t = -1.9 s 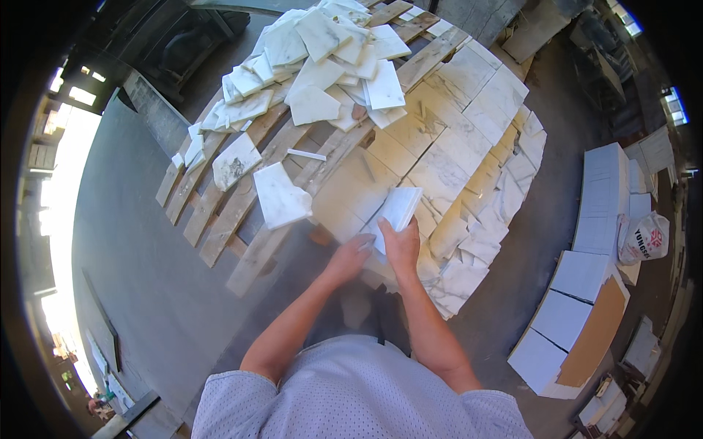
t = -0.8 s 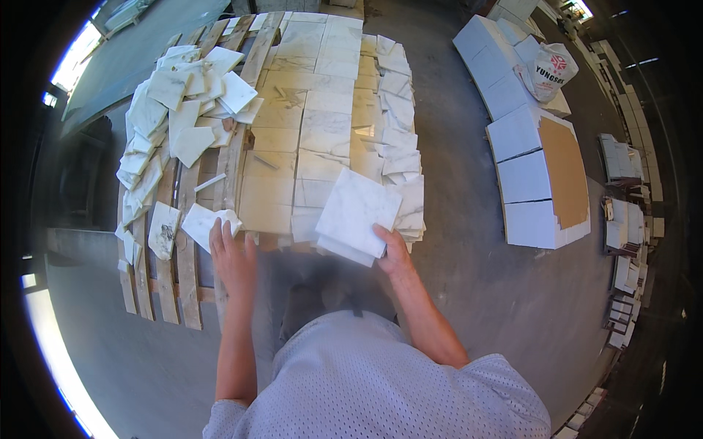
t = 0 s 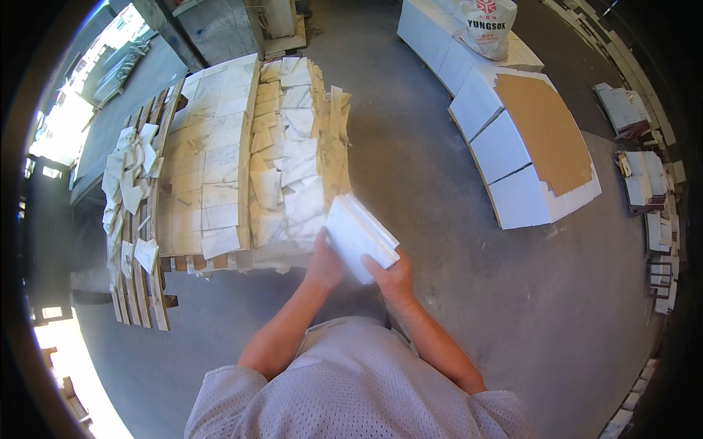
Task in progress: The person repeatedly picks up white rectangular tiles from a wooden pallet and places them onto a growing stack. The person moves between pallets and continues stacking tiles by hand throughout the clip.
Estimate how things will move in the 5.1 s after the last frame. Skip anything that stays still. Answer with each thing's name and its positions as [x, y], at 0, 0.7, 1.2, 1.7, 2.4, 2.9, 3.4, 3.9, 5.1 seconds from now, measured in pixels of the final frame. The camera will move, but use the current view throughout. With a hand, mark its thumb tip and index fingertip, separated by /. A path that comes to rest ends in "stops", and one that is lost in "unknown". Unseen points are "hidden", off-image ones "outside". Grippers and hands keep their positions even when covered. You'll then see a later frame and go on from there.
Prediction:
stack of square white marble tiles: [360, 237] [418, 179] [431, 100] [387, 42] [328, 4] [269, 12] [211, 26] [171, 49] [149, 76]
left hand: [326, 225]/[353, 221] [393, 159]/[399, 170] [414, 88]/[420, 97] [374, 41]/[375, 46] [318, 2]/[318, 8] [262, 13]/[263, 20] [205, 43]/[210, 45] [195, 82]/[200, 84] [132, 125]/[135, 125]
right hand: [368, 260]/[375, 244] [433, 175]/[430, 170] [445, 97]/[442, 101] [395, 36]/[393, 43] outside/[333, 6] [270, 5]/[270, 12] [212, 19]/[212, 24] [171, 45]/[172, 47] [148, 74]/[152, 70]

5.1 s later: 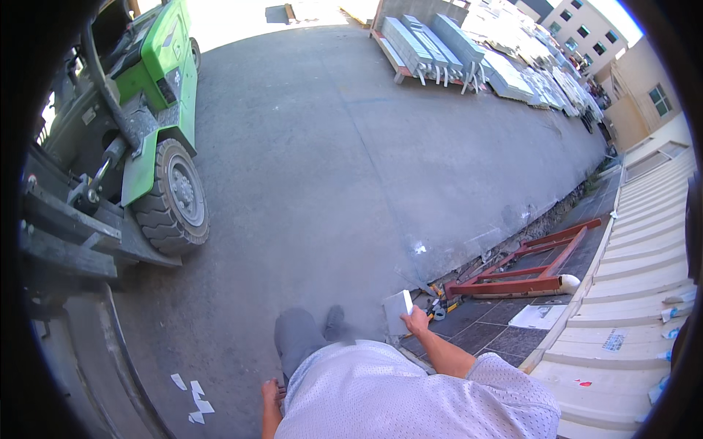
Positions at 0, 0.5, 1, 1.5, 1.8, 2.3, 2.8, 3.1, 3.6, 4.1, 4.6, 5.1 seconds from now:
stack of square white marble tiles: [398, 312] [395, 272] [418, 251] [480, 172] [513, 144] [529, 144] [529, 152] [536, 145] [554, 104] stops
left hand: [273, 377]/[277, 380] [247, 233]/[247, 239] [313, 164]/[310, 170] [376, 113]/[372, 117] [422, 81]/[417, 85] [464, 95]/[460, 97] [491, 91]/[488, 92] [520, 93]/[518, 95] [553, 97]/[552, 102] [555, 90]/[553, 93] [554, 91]/[552, 94] [545, 88]/[544, 91]
right hand: [401, 316]/[412, 314] [396, 274]/[406, 280] [414, 256]/[419, 266] [484, 174]/[482, 180] [516, 145]/[514, 150] [531, 144]/[531, 149] [529, 152]/[531, 158] [537, 144]/[538, 149] [560, 105]/[560, 101] [563, 103]/[562, 106] [560, 95]/[558, 96] [558, 100]/[557, 103]

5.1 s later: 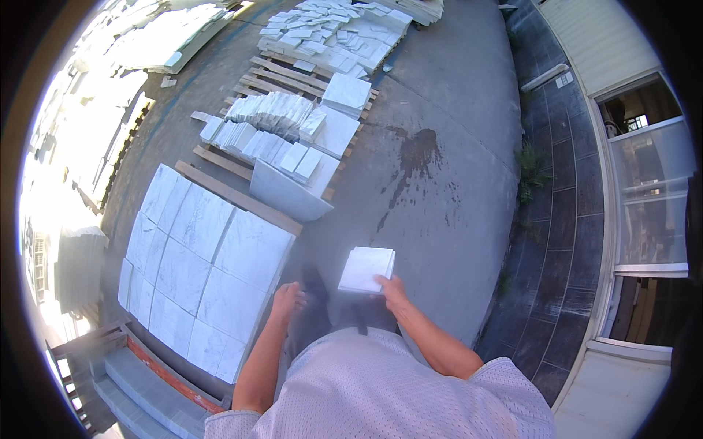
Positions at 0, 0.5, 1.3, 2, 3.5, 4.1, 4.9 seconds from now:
stack of square white marble tiles: [367, 270] [370, 185] [331, 145] [331, 145] hidden hidden hidden
left hand: [295, 286]/[298, 289] [296, 350]/[300, 355] [340, 308]/[345, 314] [371, 369]/[373, 367] outside outside outside
right hand: [374, 277]/[376, 275] [373, 184]/[377, 186] [372, 191]/[374, 193] [340, 219]/[342, 219] [248, 431]/[252, 427] outside outside

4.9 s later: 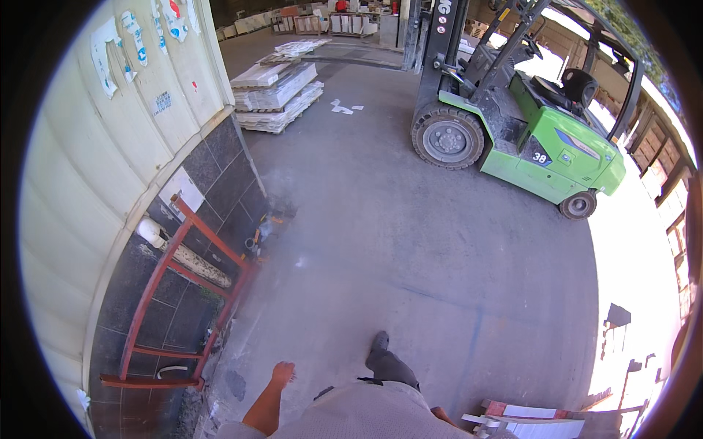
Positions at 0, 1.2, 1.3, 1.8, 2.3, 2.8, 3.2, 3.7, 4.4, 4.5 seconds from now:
left hand: [294, 363]/[294, 368] [295, 185]/[296, 192] [295, 178]/[297, 184] [282, 133]/[282, 138] [284, 75]/[286, 78] [286, 58]/[281, 62] stops
right hand: [426, 410]/[426, 410] [389, 181]/[387, 186] [374, 151]/[374, 152] [323, 80]/[322, 83] [308, 61]/[307, 63] [296, 59]/[300, 60] stops

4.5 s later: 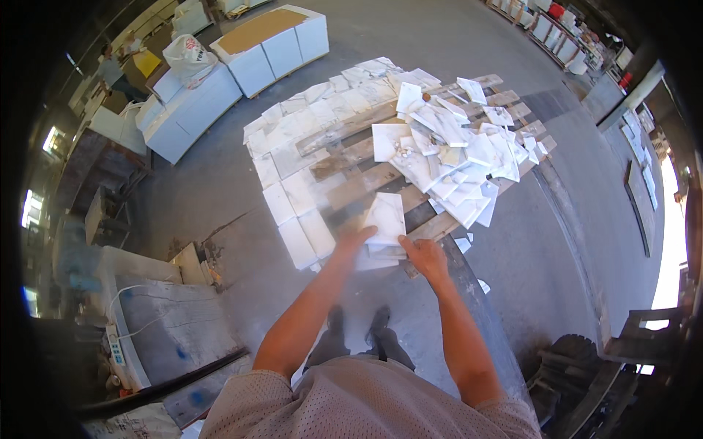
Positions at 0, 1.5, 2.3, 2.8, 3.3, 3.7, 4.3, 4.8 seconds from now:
bunch of broken white marble tile pieces: [384, 221] [357, 240] [360, 329] [415, 246] [418, 218] [410, 204] [397, 209] hidden
left hand: [375, 229]/[379, 230] [340, 248]/[339, 240] [356, 339]/[363, 336] [370, 336]/[374, 337] [375, 330]/[379, 331] [374, 330]/[378, 331] [374, 326]/[378, 329] [371, 333]/[375, 335]
right hand: [404, 240]/[414, 254] [378, 239]/[398, 216] [365, 347]/[367, 340] [423, 247]/[425, 242] [426, 219]/[426, 214] [416, 206]/[422, 199] [394, 215]/[406, 205] [401, 288]/[403, 282]

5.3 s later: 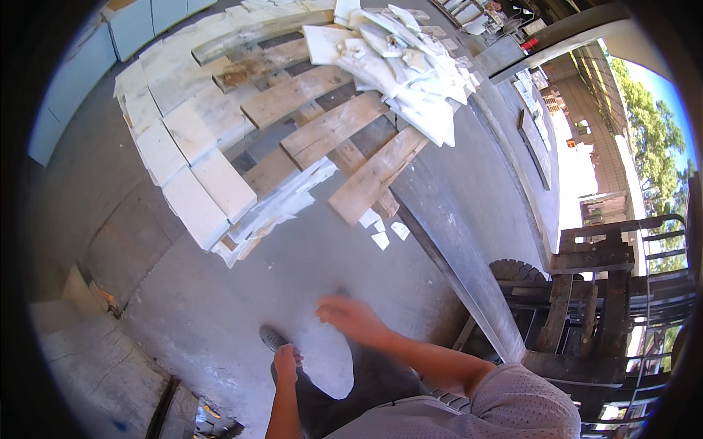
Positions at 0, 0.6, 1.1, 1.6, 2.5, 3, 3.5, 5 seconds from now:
small triangular marble shard: [416, 60] [416, 60] [413, 63] [414, 130] [345, 177] [334, 152] [335, 138] hidden
left hand: [290, 346]/[294, 348] [236, 335]/[242, 337] [247, 306]/[250, 308] [236, 280]/[242, 284] [295, 234]/[304, 239] [309, 292]/[316, 293] [315, 295]/[321, 297] [303, 311]/[307, 312]
right hand: [325, 316]/[322, 304] [435, 102]/[434, 101] [401, 73]/[419, 62] [432, 141]/[416, 146] [360, 182]/[358, 182] [347, 153]/[344, 152] [351, 139]/[347, 137] [338, 138]/[339, 133]

